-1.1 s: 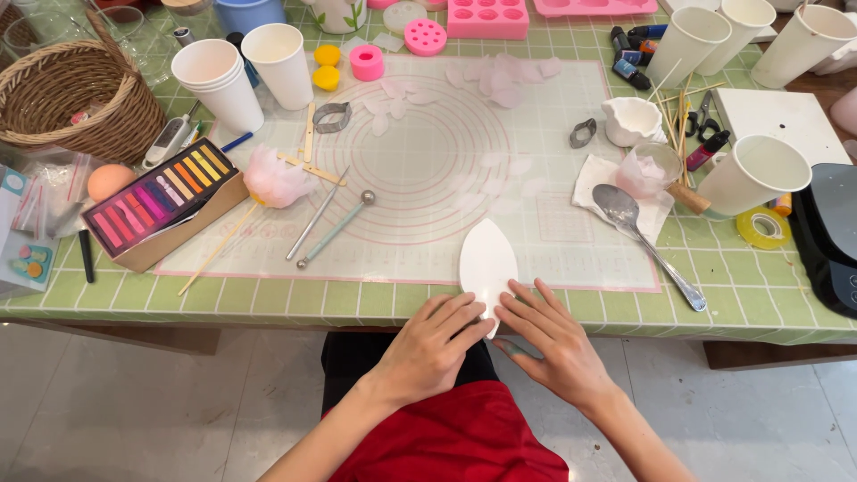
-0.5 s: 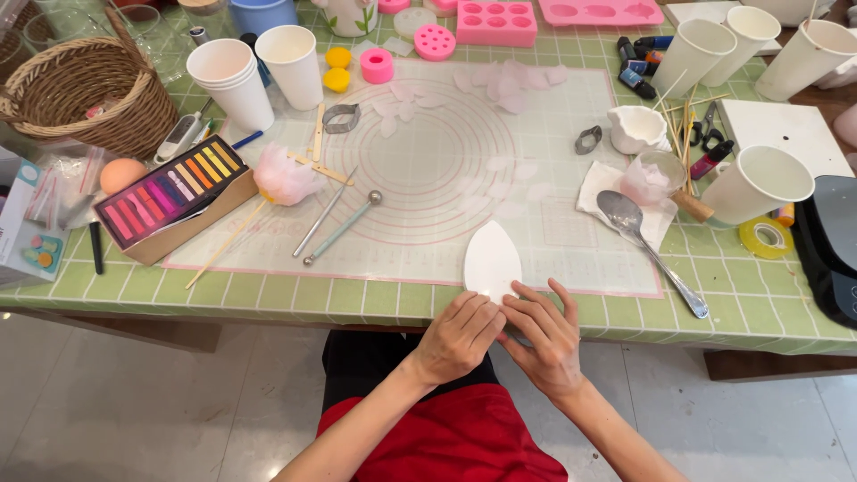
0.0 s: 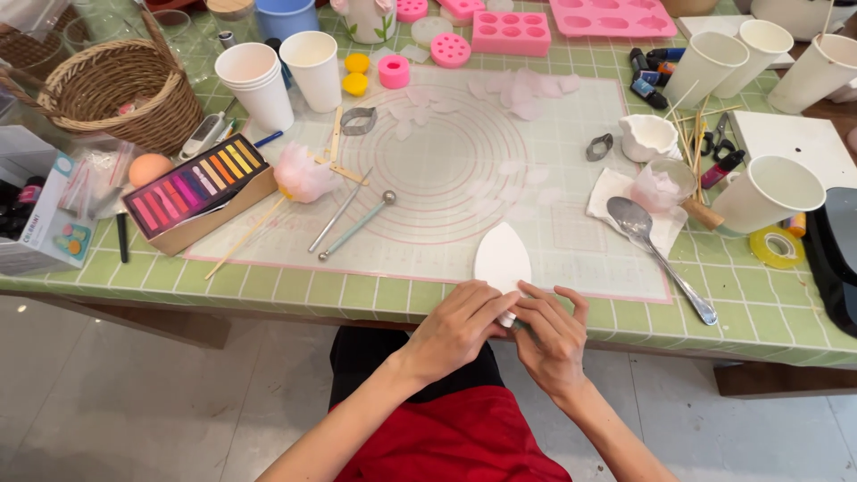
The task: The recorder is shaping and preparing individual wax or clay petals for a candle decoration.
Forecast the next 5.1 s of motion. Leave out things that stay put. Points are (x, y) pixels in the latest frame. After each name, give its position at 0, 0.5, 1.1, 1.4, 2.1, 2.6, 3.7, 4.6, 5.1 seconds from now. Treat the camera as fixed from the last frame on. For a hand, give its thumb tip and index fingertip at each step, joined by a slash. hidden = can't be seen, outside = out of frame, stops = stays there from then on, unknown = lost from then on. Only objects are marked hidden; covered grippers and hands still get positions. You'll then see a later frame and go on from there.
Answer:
white leaf-shaped silicone petal mold: (502, 272) (501, 269) (500, 270) (502, 268) (504, 266) (503, 263) (505, 259) stops
left hand: (502, 334)/(515, 299) (493, 314)/(495, 307) (483, 315)/(496, 307) (482, 308)/(499, 301) (493, 307)/(495, 300) (492, 303)/(495, 295) (491, 302)/(492, 293) (487, 295)/(496, 283) (492, 290)/(502, 273)
right hand: (525, 319)/(513, 309) (510, 316)/(510, 309) (518, 329)/(512, 294) (521, 317)/(513, 297) (518, 313)/(513, 292) (533, 306)/(511, 281) (524, 305)/(511, 272) (524, 305)/(513, 269) (518, 289)/(508, 267)

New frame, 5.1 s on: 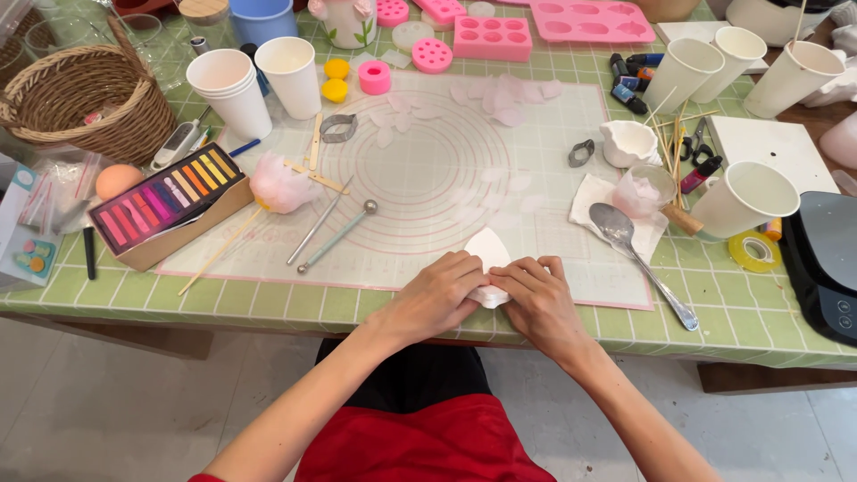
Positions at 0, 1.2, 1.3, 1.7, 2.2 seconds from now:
left hand: (476, 302)/(486, 285) (477, 294)/(478, 283) (477, 296)/(477, 283) (471, 293)/(474, 283) (478, 298)/(470, 293)

